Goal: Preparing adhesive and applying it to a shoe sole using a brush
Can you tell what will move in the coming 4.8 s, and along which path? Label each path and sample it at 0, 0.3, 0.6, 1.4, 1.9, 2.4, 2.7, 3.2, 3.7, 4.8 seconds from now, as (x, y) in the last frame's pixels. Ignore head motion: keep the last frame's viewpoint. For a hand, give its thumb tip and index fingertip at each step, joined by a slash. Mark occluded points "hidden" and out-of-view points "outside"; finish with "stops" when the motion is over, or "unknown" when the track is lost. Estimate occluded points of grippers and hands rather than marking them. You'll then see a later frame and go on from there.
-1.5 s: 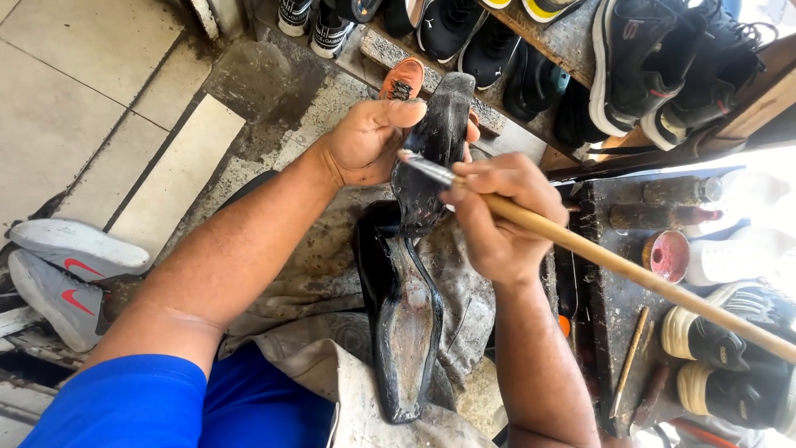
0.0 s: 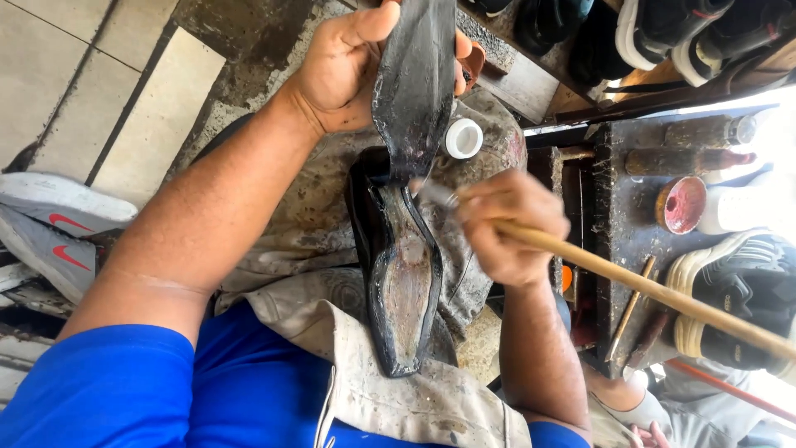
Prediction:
long wooden-handled brush: (609, 270) (585, 228) (567, 205) (566, 272) (549, 358) (553, 223) (554, 292) (576, 256) (650, 230) (571, 202)
black dress shoe with peeled-back sole: (412, 131) (414, 134) (412, 137) (417, 146) (415, 154) (418, 147) (413, 141) (413, 146) (384, 137) (393, 125)
left hand: (395, 12)/(467, 51) (391, 18)/(467, 49) (391, 18)/(471, 43) (399, 29)/(474, 55) (407, 42)/(474, 62) (406, 36)/(467, 66) (387, 28)/(463, 54) (386, 25)/(461, 55) (324, 19)/(425, 60) (343, 8)/(438, 26)
right hand: (463, 214)/(462, 223) (440, 203)/(452, 204) (435, 209)/(441, 211) (458, 272)/(461, 280) (429, 312)/(442, 327) (455, 216)/(483, 212) (412, 221)/(422, 223) (452, 242)/(460, 247) (520, 178)/(535, 176) (453, 207)/(461, 189)

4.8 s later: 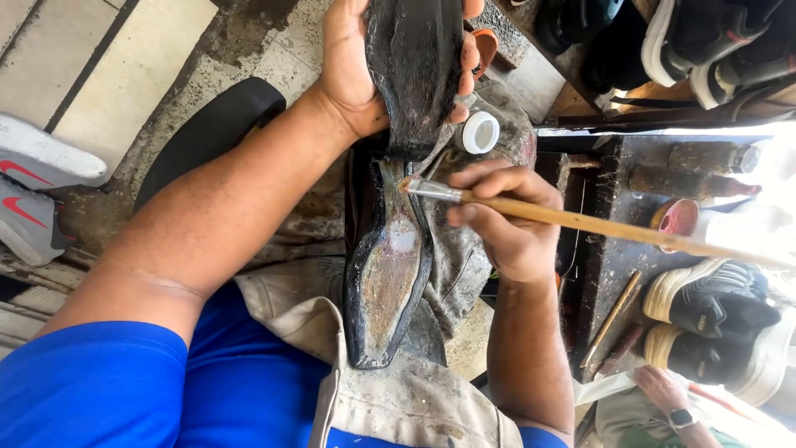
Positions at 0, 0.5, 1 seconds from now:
long wooden-handled brush: (597, 225) (600, 213) (582, 346)
black dress shoe with peeled-back sole: (414, 118) (417, 120) (414, 138)
left hand: outside/(478, 15) outside/(479, 23) (391, 31)/(468, 67)
right hand: (469, 214)/(482, 197) (462, 210)/(470, 212) (462, 314)/(466, 321)

